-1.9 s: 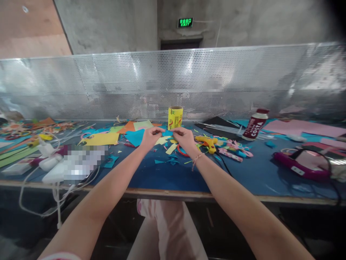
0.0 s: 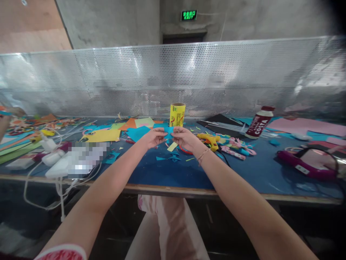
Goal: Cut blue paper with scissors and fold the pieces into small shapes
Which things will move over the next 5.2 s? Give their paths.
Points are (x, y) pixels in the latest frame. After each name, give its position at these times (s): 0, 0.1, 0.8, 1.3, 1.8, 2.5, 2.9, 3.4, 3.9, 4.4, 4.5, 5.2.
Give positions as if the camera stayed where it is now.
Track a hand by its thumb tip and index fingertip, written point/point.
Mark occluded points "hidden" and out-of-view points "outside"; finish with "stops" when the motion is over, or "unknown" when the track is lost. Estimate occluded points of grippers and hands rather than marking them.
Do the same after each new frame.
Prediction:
right hand: (171, 134)/(174, 129) (171, 134)/(174, 130) (172, 130)/(172, 124) (171, 132)/(167, 121) (170, 132)/(169, 124) (172, 130)/(171, 124) (172, 129)/(171, 125) (172, 129)/(170, 127) (172, 129)/(170, 129) (170, 131)/(171, 132) (170, 131)/(171, 132) (173, 132)/(172, 129)

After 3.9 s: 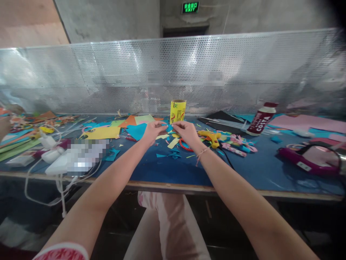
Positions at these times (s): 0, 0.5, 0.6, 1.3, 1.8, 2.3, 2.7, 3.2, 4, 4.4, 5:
left hand: (169, 126)/(166, 125) (171, 129)/(168, 127) (171, 129)/(168, 128) (169, 128)/(168, 131) (166, 127)/(165, 130) (166, 124)/(166, 128) (169, 131)/(168, 127) (164, 130)/(164, 126) (161, 126)/(162, 123) (165, 128)/(166, 125) (166, 126)/(166, 124)
right hand: (172, 126)/(171, 126) (170, 128)/(171, 129) (171, 128)/(171, 129) (173, 129)/(172, 125) (173, 131)/(169, 125) (171, 131)/(169, 134) (171, 129)/(176, 135) (173, 130)/(170, 128) (173, 129)/(172, 124) (176, 128)/(172, 124) (176, 126)/(174, 125)

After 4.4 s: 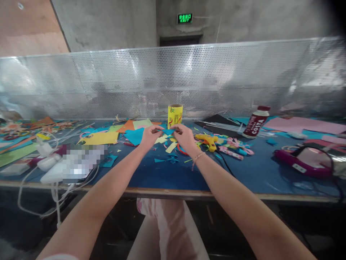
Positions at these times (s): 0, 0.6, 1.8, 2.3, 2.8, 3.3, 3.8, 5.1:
small blue paper piece: (168, 131) (167, 129) (168, 127) (168, 127) (167, 128) (168, 130) (167, 128) (168, 124)

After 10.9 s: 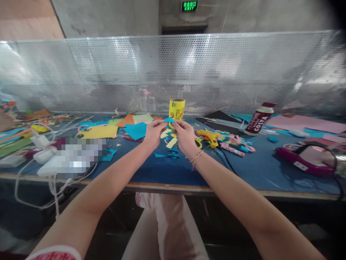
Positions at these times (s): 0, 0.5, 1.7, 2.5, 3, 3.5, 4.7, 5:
right hand: (173, 122)/(171, 122) (172, 123)/(173, 124) (171, 125)/(172, 122) (173, 127)/(172, 126) (173, 126)/(172, 127) (173, 126)/(174, 127) stops

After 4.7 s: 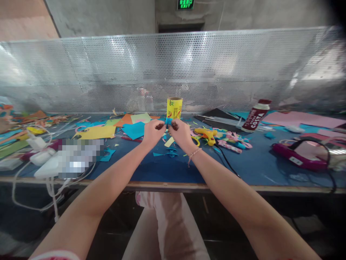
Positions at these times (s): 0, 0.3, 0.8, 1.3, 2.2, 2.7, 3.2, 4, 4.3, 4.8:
right hand: (170, 126)/(171, 128) (169, 127)/(170, 128) (170, 127)/(169, 128) (169, 127)/(171, 129) (169, 127)/(170, 128) (170, 127)/(167, 129) (170, 128)/(165, 127) (171, 129)/(166, 121) (171, 127)/(165, 125) (170, 126)/(166, 127)

